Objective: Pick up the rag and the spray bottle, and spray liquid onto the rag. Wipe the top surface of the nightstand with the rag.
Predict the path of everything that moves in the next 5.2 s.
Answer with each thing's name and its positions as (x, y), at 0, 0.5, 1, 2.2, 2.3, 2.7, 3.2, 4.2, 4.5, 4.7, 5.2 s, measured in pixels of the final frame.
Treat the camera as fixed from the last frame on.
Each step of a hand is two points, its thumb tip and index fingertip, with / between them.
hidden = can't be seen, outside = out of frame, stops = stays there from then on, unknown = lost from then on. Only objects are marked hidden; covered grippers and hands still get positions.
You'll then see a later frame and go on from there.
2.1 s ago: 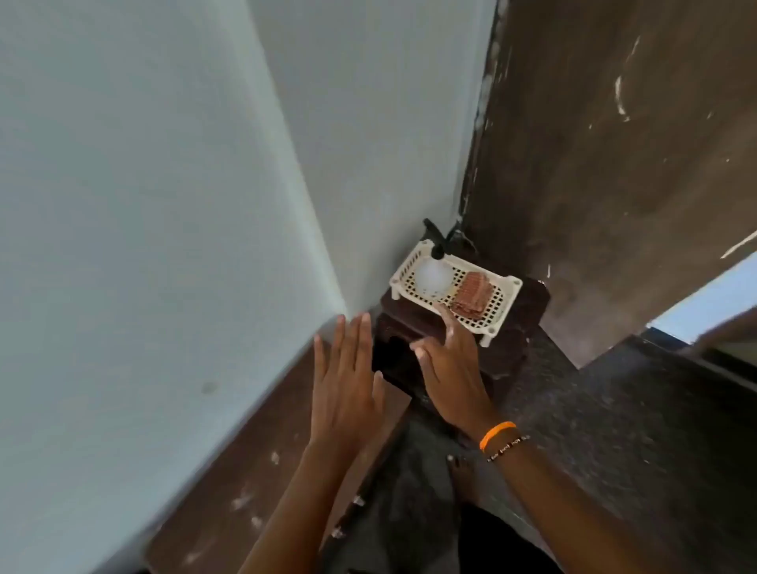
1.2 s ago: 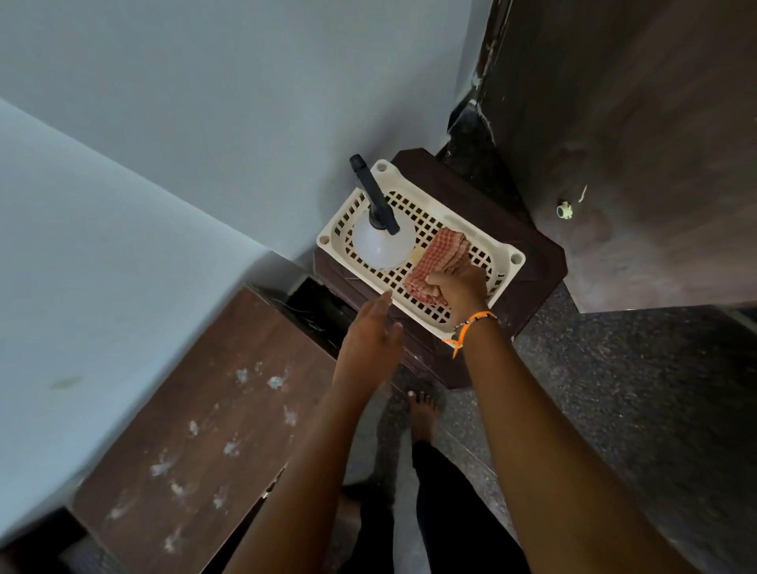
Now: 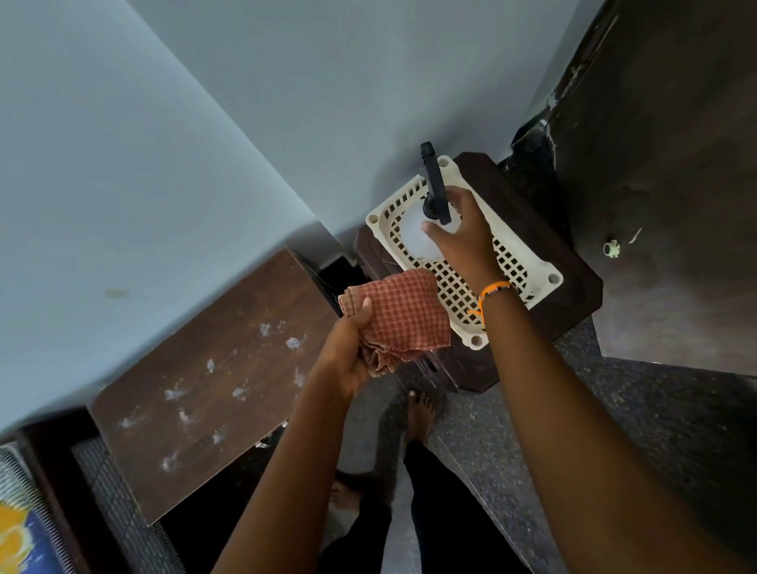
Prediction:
red checkered rag: (397, 317) (336, 302) (260, 302) (215, 349) (214, 343) (234, 332) (284, 323) (276, 374) (201, 480) (139, 517) (146, 483)
white spray bottle with black trigger: (429, 222) (435, 231) (375, 361) (371, 386) (371, 390) (387, 386) (429, 225) (431, 214) (431, 214) hidden hidden
left hand: (373, 303)/(391, 307) (305, 294)/(334, 290) (240, 282)/(279, 266) (216, 316)/(243, 302) (211, 313)/(242, 295) (227, 307)/(259, 290) (277, 302)/(302, 295) (295, 376)/(299, 356) (233, 467)/(235, 447) (195, 497)/(203, 482) (156, 535)/(142, 525)
right hand: (425, 226)/(436, 198) (401, 202)/(429, 198) (321, 318)/(338, 304) (292, 349)/(318, 341) (292, 358)/(316, 350) (314, 329)/(335, 335) (398, 171)/(404, 201) (320, 341)/(315, 340) (233, 438)/(236, 431) (192, 462)/(181, 477) (191, 505)/(176, 471)

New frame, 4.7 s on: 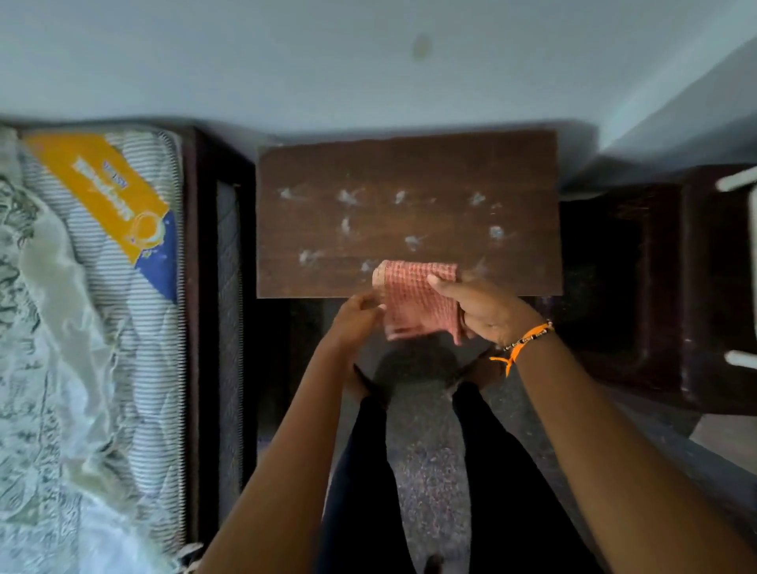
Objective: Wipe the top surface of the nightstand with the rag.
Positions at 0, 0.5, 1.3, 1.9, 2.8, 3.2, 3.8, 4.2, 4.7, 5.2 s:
red checkered rag: (418, 299) (324, 263) (277, 264) (293, 256) (297, 207) (285, 154) (414, 169) (416, 212) (329, 247) (444, 271)
left hand: (385, 310)/(389, 302) (276, 311)/(261, 294) (269, 311)/(254, 285) (270, 308)/(253, 281) (304, 291)/(275, 248) (325, 301)/(308, 249) (327, 304)/(320, 248) (325, 295)/(319, 246) (315, 320)/(288, 270) (318, 323)/(304, 273)
right hand: (431, 280)/(416, 286) (312, 309)/(313, 270) (270, 286)/(272, 254) (274, 281)/(273, 252) (285, 234)/(277, 210) (276, 180)/(264, 158) (395, 185)/(401, 157) (400, 221)/(406, 195) (309, 264)/(306, 237) (421, 275)/(440, 253)

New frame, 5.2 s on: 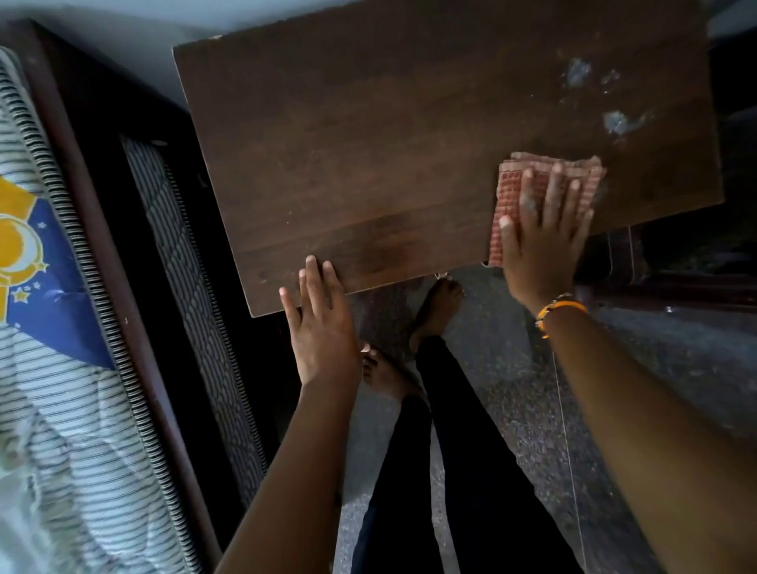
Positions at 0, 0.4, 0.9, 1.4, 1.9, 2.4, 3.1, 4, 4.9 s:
red checkered rag: (544, 204) (371, 249) (594, 189) (611, 177) (633, 71) (598, 107) outside (671, 148) (550, 228)
left hand: (358, 331)/(320, 260) (344, 336)/(319, 273) (481, 261)/(471, 188) (486, 281)/(477, 197) (517, 262)/(492, 162) (515, 283)/(479, 183) (551, 267)/(518, 171) (532, 286)/(510, 205) (359, 352)/(299, 316)
right hand: (505, 218)/(528, 177) (342, 289)/(334, 243) (567, 217)/(572, 169) (568, 199)/(587, 153) (588, 122)/(590, 65) (557, 144)/(562, 93) (617, 24)/outside (623, 166)/(640, 120) (515, 272)/(518, 218)

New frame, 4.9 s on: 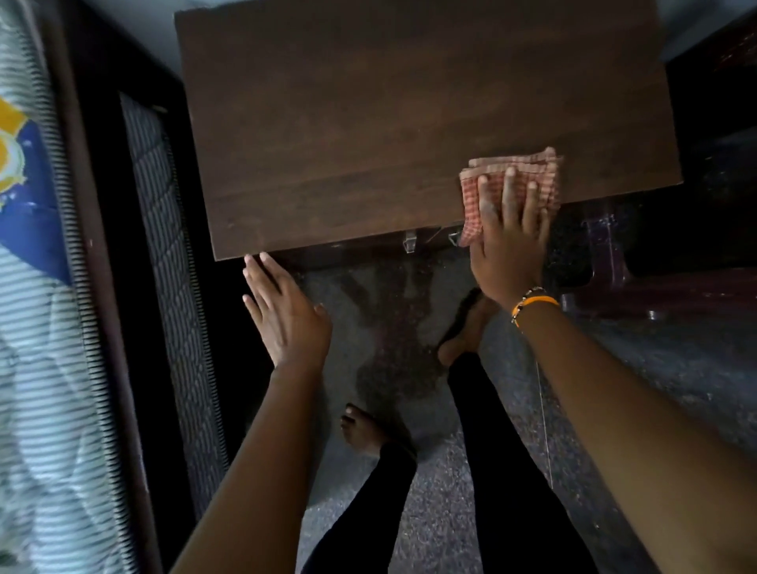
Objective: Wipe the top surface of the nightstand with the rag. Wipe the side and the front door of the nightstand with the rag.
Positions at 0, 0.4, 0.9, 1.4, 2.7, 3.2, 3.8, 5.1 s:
red checkered rag: (510, 193) (317, 214) (237, 236) (359, 229) (300, 239) (286, 251) (325, 258) (319, 251)
left hand: (318, 306)/(260, 258) (263, 296)/(204, 262) (274, 293)/(238, 261) (263, 292)/(251, 253) (262, 294)/(245, 256) (264, 289)/(266, 265) (271, 289)/(271, 262) (305, 298)/(304, 280)
right hand: (476, 236)/(481, 185) (326, 250)/(288, 220) (255, 255)/(214, 244) (372, 232)/(341, 225) (311, 254)/(272, 257) (297, 265)/(264, 270) (339, 281)/(313, 277) (339, 268)/(305, 267)

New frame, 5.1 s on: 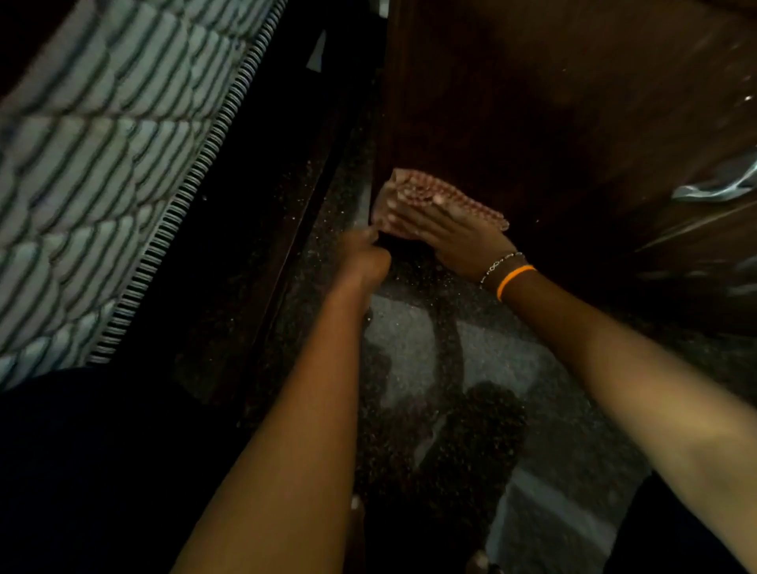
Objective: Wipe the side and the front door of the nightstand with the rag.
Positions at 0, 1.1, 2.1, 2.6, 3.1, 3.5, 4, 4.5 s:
red checkered rag: (433, 201) (741, 76) outside outside (586, 187) (557, 268) (611, 180) (726, 207)
left hand: (379, 255)/(387, 233) (480, 214)/(559, 82) (567, 237)/(658, 124) (560, 238)/(630, 129) (485, 260)/(524, 157) (470, 284)/(507, 191) (478, 278)/(501, 196) (538, 248)/(569, 217)
right hand: (443, 244)/(399, 213) (668, 148)/(746, 59) outside outside (554, 211)/(547, 179) (530, 287)/(513, 260) (571, 216)/(624, 183) (675, 249)/(755, 200)

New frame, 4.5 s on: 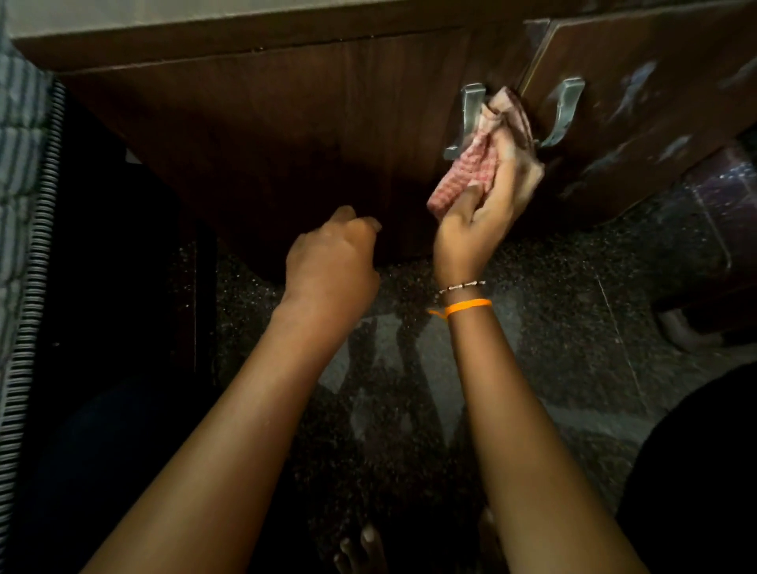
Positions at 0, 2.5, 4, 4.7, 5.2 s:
red checkered rag: (483, 151) (521, 66) (460, 241) (538, 60) (513, 135)
left hand: (363, 248)/(380, 210) (429, 191)/(468, 132) (419, 192)/(468, 107) (427, 189)/(469, 129) (434, 183)/(475, 110)
right hand: (469, 198)/(498, 138) (530, 97)/(542, 52) (452, 247)/(458, 243) (552, 78)/(551, 29) (534, 144)/(519, 118)

